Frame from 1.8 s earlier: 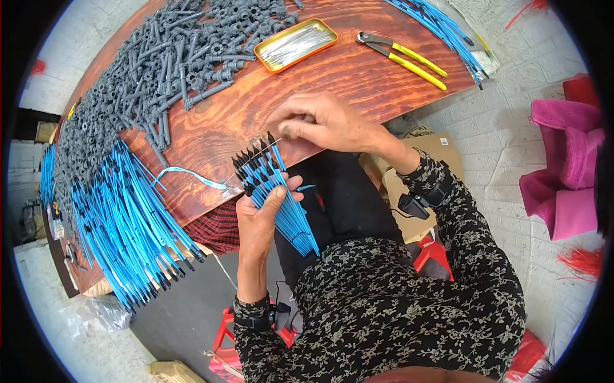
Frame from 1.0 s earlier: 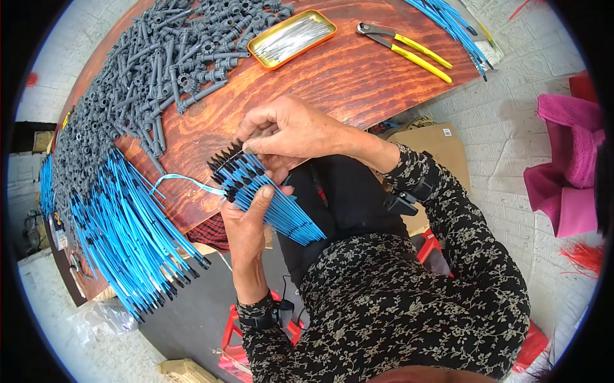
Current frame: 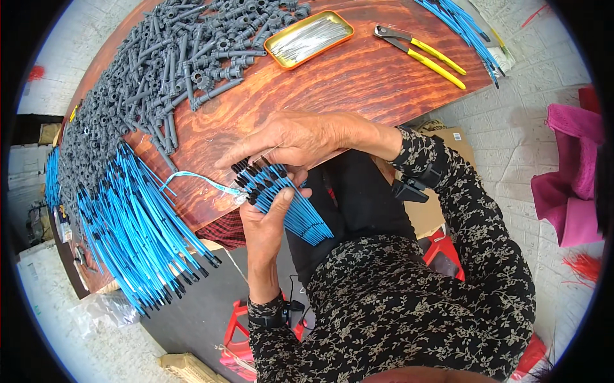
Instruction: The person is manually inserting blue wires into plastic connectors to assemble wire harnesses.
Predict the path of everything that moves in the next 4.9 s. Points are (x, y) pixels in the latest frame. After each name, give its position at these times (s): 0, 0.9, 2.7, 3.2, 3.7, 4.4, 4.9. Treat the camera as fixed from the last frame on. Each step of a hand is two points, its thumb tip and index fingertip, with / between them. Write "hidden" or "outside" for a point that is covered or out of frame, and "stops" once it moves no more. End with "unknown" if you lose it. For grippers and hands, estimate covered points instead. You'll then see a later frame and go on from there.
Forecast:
thin metal wire pin: hidden hidden (277, 153) (275, 153) (271, 156) (266, 158) (263, 162)
right hand: (265, 159)/(221, 163) (300, 45)/(292, 42) (291, 134)/(276, 134) (290, 136)/(275, 135) (281, 138)/(264, 133) (282, 145)/(257, 138) (280, 159)/(254, 148)

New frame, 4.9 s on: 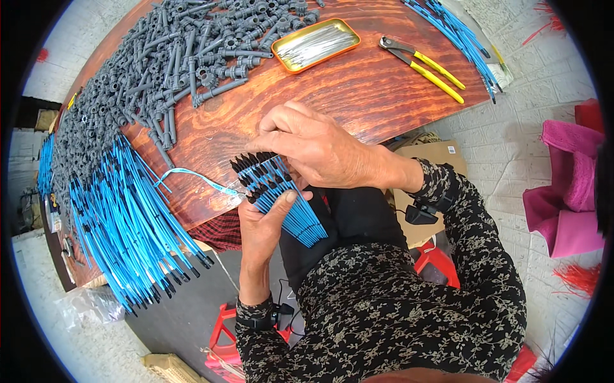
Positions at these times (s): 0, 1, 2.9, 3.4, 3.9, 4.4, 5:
thin metal wire pin: (263, 164) (258, 166) (258, 170) (253, 173) (254, 174) (253, 176) (259, 169)
right hand: (280, 161)/(255, 149) (276, 157)/(244, 153) (282, 153)/(244, 154) (276, 162)/(245, 154) (271, 163)/(254, 154) (269, 166)/(237, 157) (278, 154)/(274, 143)

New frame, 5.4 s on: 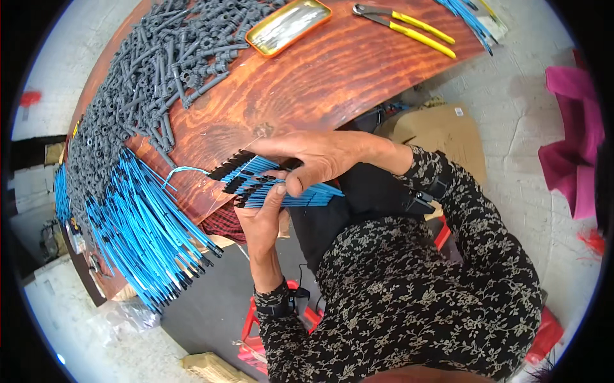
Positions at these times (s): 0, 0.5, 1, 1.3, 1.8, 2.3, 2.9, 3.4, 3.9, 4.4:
bundle of blue rods with black connectors: (273, 186) (277, 213) (270, 210) (273, 211) (271, 217) (288, 214) (280, 227) (281, 217) (280, 208) (282, 216)
left hand: (282, 182)/(276, 173) (276, 217)/(271, 200) (253, 211)/(262, 205) (256, 214)/(267, 210) (281, 231)/(276, 218) (276, 201)/(280, 189) (253, 211)/(247, 190) (251, 201)/(222, 172) (257, 185)/(159, 188) (265, 195)/(257, 179)
right hand: (288, 198)/(237, 152) (297, 248)/(267, 226) (282, 235)/(273, 219) (282, 233)/(272, 210) (287, 243)/(269, 216) (300, 208)/(277, 218) (287, 204)/(277, 243) (261, 233)/(261, 239) (260, 220)/(264, 230) (265, 229)/(262, 233)

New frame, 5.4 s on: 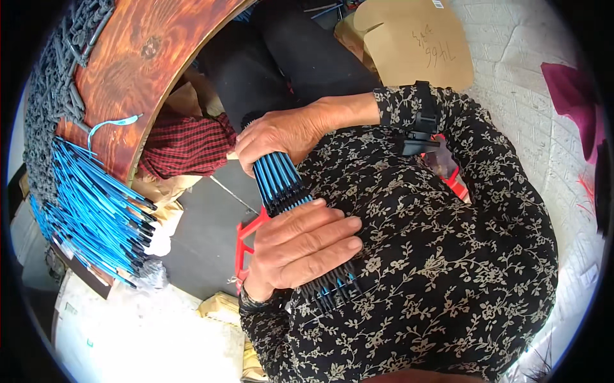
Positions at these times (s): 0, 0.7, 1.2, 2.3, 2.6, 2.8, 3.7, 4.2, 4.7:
bundle of blue rods with black connectors: (293, 215) (303, 212) (301, 210) (293, 203) (294, 203) (296, 203) (292, 203) (290, 201) (289, 199)
left hand: (342, 254)/(356, 236) (330, 218)/(336, 204) (328, 217)/(335, 201) (326, 210)/(332, 194) (317, 200)/(319, 182) (320, 201)/(321, 183) (317, 208)/(317, 187) (235, 205)/(211, 162) (229, 127)/(253, 95)
right hand: (274, 177)/(259, 173) (273, 159)/(244, 151) (275, 159)/(237, 159) (237, 167)/(248, 176) (244, 169)/(255, 175) (244, 172)/(256, 178) (244, 180)/(255, 181) (246, 180)/(257, 178) (245, 183)/(251, 180)

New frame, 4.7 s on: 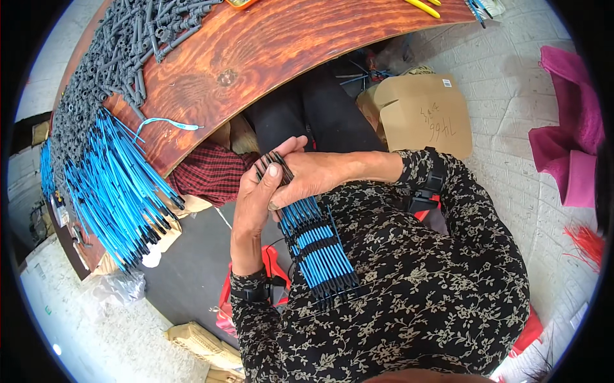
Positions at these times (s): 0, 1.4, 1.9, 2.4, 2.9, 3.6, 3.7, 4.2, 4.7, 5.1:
bundle of blue rods with black connectors: (306, 227) (320, 234) (315, 230) (308, 225) (305, 210) (309, 211) (309, 211) (307, 208) stops
left hand: (276, 159)/(294, 141) (277, 190)/(278, 179) (292, 161)/(307, 143) (281, 163)/(298, 150) (284, 156)/(298, 146) (274, 153)/(301, 150) (275, 154)/(301, 149) (289, 157)/(300, 155) (289, 154)/(302, 143) (288, 154)/(301, 144)
right hand: (275, 206)/(278, 207) (283, 206)/(288, 213) (278, 203)/(284, 210) (287, 202)/(278, 206) (337, 180)/(311, 157) (274, 155)/(250, 158) (274, 152)/(250, 157) (274, 149)/(260, 149) outside outside

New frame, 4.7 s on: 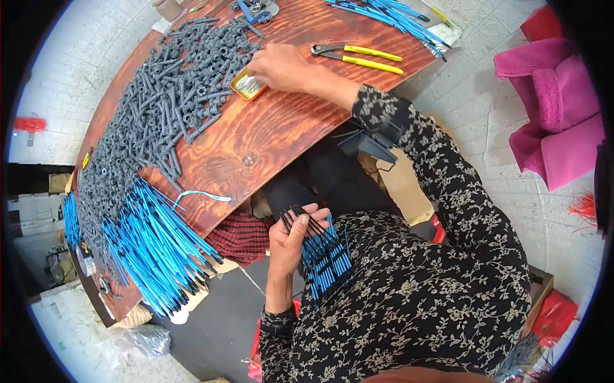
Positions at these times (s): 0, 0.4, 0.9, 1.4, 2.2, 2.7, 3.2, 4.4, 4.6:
left hand: (304, 215)/(313, 205) (303, 215)/(312, 206) (304, 214)/(312, 203) (305, 215)/(314, 205) (305, 216)/(314, 205) (306, 216)/(316, 205) (307, 216)/(319, 206) (310, 218)/(324, 213) (311, 218)/(325, 216)
right hand: (257, 76)/(254, 72) (260, 67)/(260, 63) (309, 189)/(301, 189) (312, 202)/(303, 202) (310, 200)/(303, 199) (310, 201)/(304, 199) (312, 206)/(306, 200) (308, 207)/(302, 205) (307, 210)/(303, 209)

